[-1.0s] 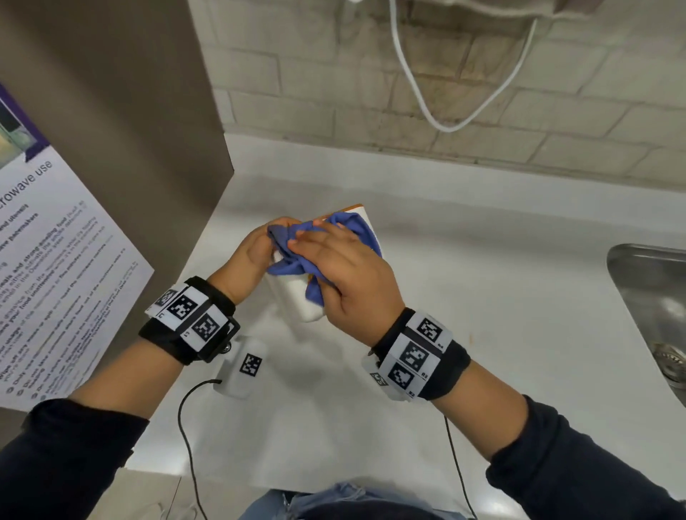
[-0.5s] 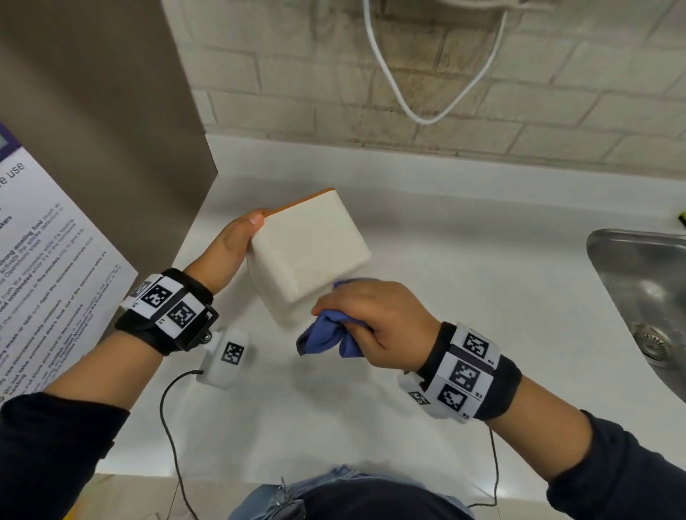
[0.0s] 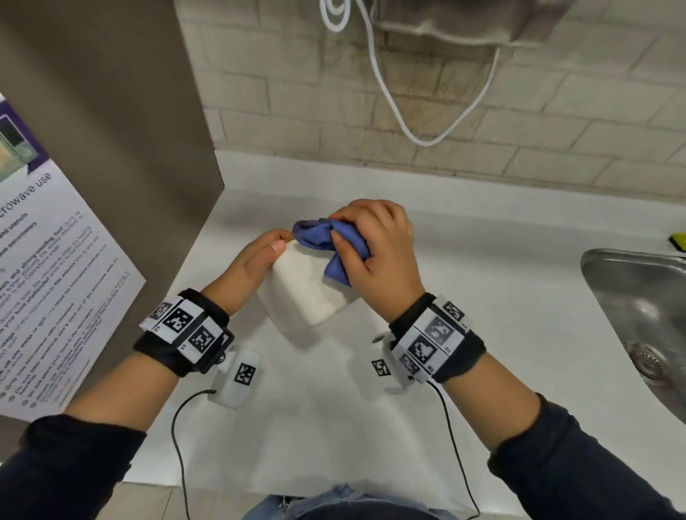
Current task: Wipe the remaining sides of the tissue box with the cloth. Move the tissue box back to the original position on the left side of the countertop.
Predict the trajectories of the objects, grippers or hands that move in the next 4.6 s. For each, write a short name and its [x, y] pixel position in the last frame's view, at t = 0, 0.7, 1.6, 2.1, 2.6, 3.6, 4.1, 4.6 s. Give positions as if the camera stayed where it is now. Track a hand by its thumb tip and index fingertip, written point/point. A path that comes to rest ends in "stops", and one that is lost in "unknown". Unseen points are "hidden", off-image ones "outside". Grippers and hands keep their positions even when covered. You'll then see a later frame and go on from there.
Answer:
white tissue box with wooden lid: [308, 279] [311, 266] [320, 268] [318, 276] [336, 311] [300, 300] [316, 314] hidden
blue cloth: [333, 244] [290, 268] [287, 276] [366, 286] [436, 307] [410, 362] [607, 398] [637, 421]
left hand: [282, 240]/[303, 239] [286, 233]/[296, 248] [290, 235]/[303, 250] [289, 238]/[309, 244] [341, 359]/[343, 317] [339, 363]/[310, 310] [359, 365]/[320, 313] unknown
right hand: [340, 233]/[331, 220] [285, 280]/[275, 260] [274, 279]/[284, 267] [360, 298]/[358, 277] [421, 297]/[427, 295] [404, 353]/[408, 352] [597, 387]/[625, 387] unknown

